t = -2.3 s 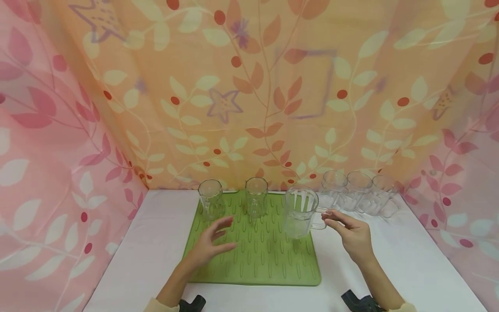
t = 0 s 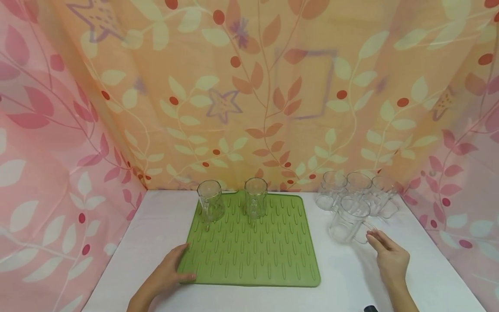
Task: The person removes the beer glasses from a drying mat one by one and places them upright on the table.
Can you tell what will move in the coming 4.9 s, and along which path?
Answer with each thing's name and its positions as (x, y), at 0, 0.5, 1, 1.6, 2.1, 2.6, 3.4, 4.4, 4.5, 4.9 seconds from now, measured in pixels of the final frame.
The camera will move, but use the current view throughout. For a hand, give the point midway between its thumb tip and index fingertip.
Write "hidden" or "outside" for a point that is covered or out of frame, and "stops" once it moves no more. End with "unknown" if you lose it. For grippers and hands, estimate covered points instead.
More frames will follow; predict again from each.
right hand: (373, 235) (371, 235) (366, 237) (364, 237) (370, 237) (372, 232) (311, 216) (256, 212) (254, 212) (248, 213)

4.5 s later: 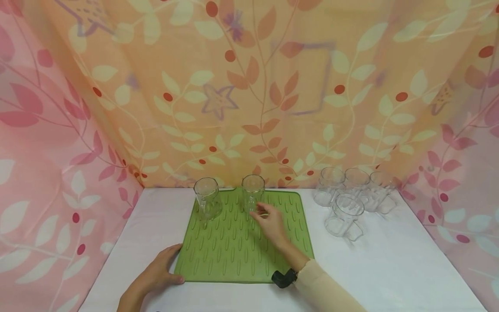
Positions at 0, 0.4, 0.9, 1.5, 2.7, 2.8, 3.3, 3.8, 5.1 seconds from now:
clear glass beer mug: (253, 193) (253, 193) (254, 194) (254, 194) (261, 199) (261, 201) (265, 207) (271, 211) (278, 211)
right hand: (251, 210) (245, 211) (246, 210) (249, 212) (273, 209) (274, 210) (280, 215) (290, 219) (299, 223)

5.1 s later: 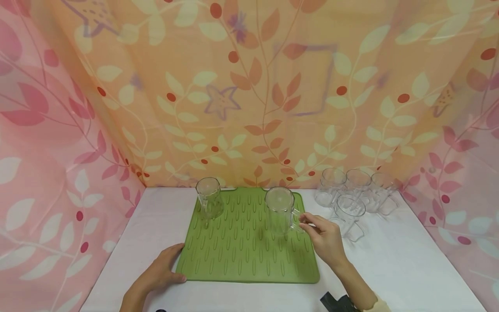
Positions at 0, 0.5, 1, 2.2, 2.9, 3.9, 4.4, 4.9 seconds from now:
clear glass beer mug: (279, 211) (279, 211) (278, 206) (275, 204) (271, 209) (267, 213) (264, 216) (262, 219)
right hand: (300, 223) (300, 223) (300, 221) (298, 220) (294, 225) (289, 231) (288, 234) (284, 236)

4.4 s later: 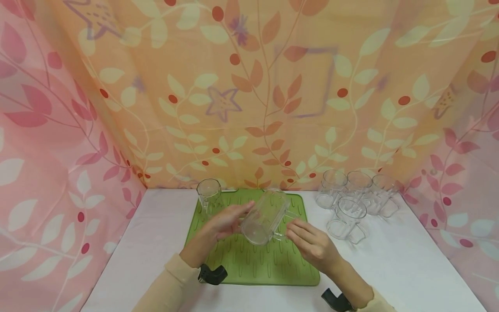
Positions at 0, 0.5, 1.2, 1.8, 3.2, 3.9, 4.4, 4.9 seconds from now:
clear glass beer mug: (264, 218) (263, 220) (260, 221) (260, 220) (262, 225) (266, 228) stops
left hand: (256, 209) (258, 209) (257, 213) (257, 214) (257, 222) (258, 229) (259, 231) (258, 233)
right hand: (288, 235) (285, 238) (282, 239) (281, 242) (296, 221) (294, 224) (293, 225) (292, 229)

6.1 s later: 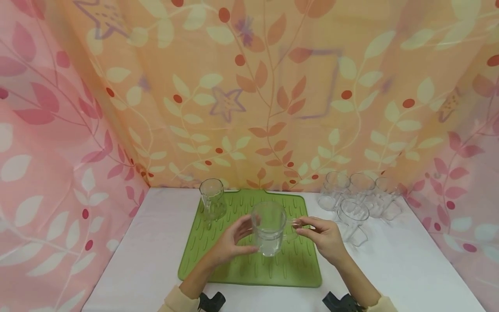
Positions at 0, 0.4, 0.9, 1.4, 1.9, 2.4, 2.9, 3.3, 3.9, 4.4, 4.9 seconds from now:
clear glass beer mug: (269, 228) (276, 222) (290, 212) (304, 201) (322, 193) (342, 187) (361, 185) (373, 186) (390, 189) (398, 194) (394, 200)
left hand: (255, 233) (248, 235) (235, 238) (220, 241) (208, 245) (197, 250) (190, 259) (189, 261) stops
right hand: (296, 228) (304, 224) (319, 217) (334, 210) (352, 204) (374, 200) (393, 198) (405, 200) (425, 206) (430, 211) (422, 216)

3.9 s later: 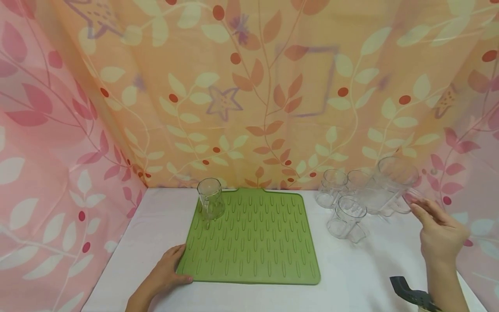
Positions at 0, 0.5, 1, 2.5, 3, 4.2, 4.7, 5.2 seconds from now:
clear glass beer mug: (388, 186) (395, 191) (391, 197) (374, 219) stops
right hand: (422, 202) (427, 207) (420, 212) (393, 236) (391, 238) (381, 222) (318, 212) (264, 214)

